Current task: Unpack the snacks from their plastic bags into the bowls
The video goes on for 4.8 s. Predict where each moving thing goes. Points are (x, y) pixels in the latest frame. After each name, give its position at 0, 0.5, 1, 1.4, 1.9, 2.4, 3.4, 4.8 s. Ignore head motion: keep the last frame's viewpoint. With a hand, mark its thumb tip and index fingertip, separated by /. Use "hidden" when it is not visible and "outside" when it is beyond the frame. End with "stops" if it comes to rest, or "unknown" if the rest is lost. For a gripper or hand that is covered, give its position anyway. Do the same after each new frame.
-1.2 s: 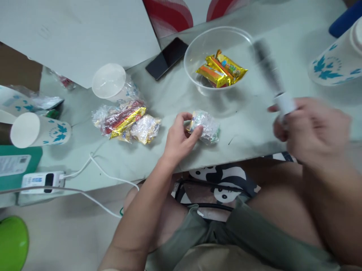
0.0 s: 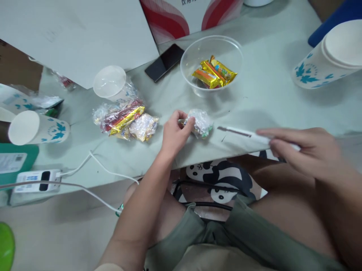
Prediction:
white utility knife: (257, 138) (264, 101) (265, 104) stops
clear plastic wrap: (199, 123) (196, 125) (201, 132) (204, 128) (205, 125) (211, 121) (185, 125) (177, 128)
bunch of small yellow, green and brown snack packets: (199, 124) (196, 126) (197, 129) (200, 130) (206, 124) (205, 126) (203, 132) (199, 139)
left hand: (194, 117)/(188, 122) (187, 123)/(185, 128) (202, 135)/(197, 126) (171, 117)/(167, 117) (182, 127)/(178, 111) (181, 119)/(181, 121) (168, 99)/(163, 111) (162, 99)/(158, 113)
right hand: (266, 139)/(252, 134) (272, 110)/(276, 99) (223, 147)/(216, 151) (245, 132)/(240, 135) (229, 132)/(227, 114) (252, 105)/(247, 105) (220, 133)/(203, 131) (205, 146)/(195, 131)

